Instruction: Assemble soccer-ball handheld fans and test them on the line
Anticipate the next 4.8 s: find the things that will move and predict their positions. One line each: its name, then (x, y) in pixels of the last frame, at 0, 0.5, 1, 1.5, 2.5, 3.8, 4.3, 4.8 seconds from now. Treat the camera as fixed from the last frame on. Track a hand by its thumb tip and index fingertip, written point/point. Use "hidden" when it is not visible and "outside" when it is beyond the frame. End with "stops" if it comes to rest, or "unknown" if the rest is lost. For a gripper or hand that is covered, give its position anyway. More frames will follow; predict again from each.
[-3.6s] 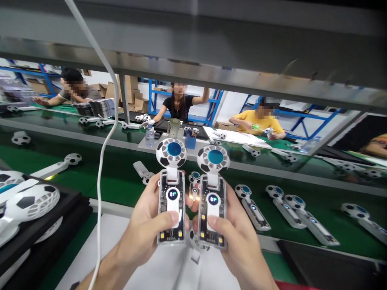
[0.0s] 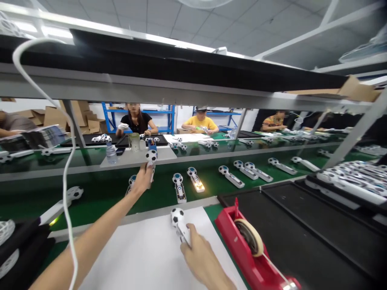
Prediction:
soccer-ball handheld fan: hidden (118, 184) (122, 180) (124, 180) (124, 181) hidden (110, 185) (113, 189)
soccer-ball handheld fan: (181, 228) (165, 169) (162, 180) (158, 182) (157, 179) hidden hidden (156, 190)
right hand: (187, 245)/(183, 228) (164, 176)/(160, 165) (155, 187)/(154, 174) (153, 190)/(153, 174) (151, 186)/(153, 170) unknown

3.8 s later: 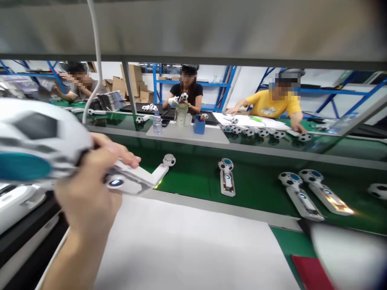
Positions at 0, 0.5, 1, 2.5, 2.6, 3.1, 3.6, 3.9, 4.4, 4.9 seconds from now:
soccer-ball handheld fan: hidden (157, 161) (157, 162) (206, 170) stops
soccer-ball handheld fan: hidden hidden (201, 176) (296, 196) stops
soccer-ball handheld fan: (162, 170) (162, 170) (162, 170) (279, 144) (359, 126) hidden hidden hidden hidden hidden
soccer-ball handheld fan: (72, 129) (72, 129) (72, 129) (126, 138) (126, 139) (159, 159) (170, 156) (190, 139) hidden (143, 137)

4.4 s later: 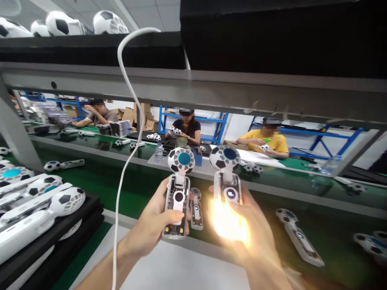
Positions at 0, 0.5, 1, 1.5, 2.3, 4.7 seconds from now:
soccer-ball handheld fan: (229, 193) (185, 191) (193, 189) (189, 193) (191, 192) (218, 199)
soccer-ball handheld fan: hidden (128, 190) (155, 189) (163, 191) (159, 188) (159, 196)
left hand: (185, 211)/(182, 180) (169, 184)/(171, 188) (179, 208)/(178, 185) (182, 214)/(181, 185) (179, 217)/(178, 184) (166, 197)/(162, 180)
right hand: (223, 199)/(222, 182) (205, 200)/(206, 182) (203, 202)/(209, 178) (200, 207)/(202, 180) (197, 211)/(203, 180) (208, 201)/(218, 187)

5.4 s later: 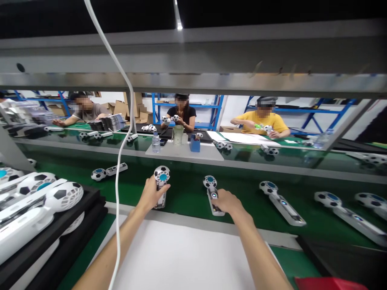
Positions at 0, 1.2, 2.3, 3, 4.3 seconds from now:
soccer-ball handheld fan: (213, 195) (255, 205) stops
soccer-ball handheld fan: (161, 186) (186, 184) stops
soccer-ball handheld fan: (109, 171) (140, 177) (142, 194) (142, 193) (161, 192)
left hand: (167, 185)/(163, 180) (143, 168)/(139, 163) (180, 174)/(145, 141) (167, 162)/(151, 143) (167, 164)/(163, 143)
right hand: (211, 199)/(216, 200) (230, 186)/(227, 178) (170, 210)/(164, 180) (166, 211)/(167, 178) (171, 219)/(166, 185)

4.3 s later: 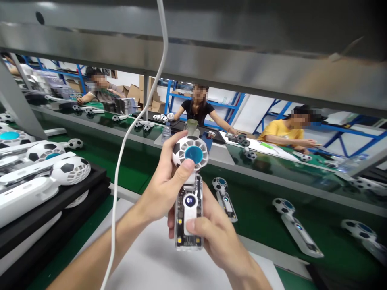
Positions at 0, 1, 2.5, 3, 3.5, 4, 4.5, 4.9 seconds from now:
soccer-ball handheld fan: (190, 193) (194, 199) (214, 234) (167, 223) (179, 231) (173, 246) (155, 241) (158, 276)
left hand: (191, 158)/(187, 132) (197, 160)/(190, 130) (222, 197)/(225, 178) (182, 164)/(178, 175) (188, 165)/(191, 182) (188, 165)/(197, 186) (171, 154)/(180, 175) (154, 157)/(173, 179)

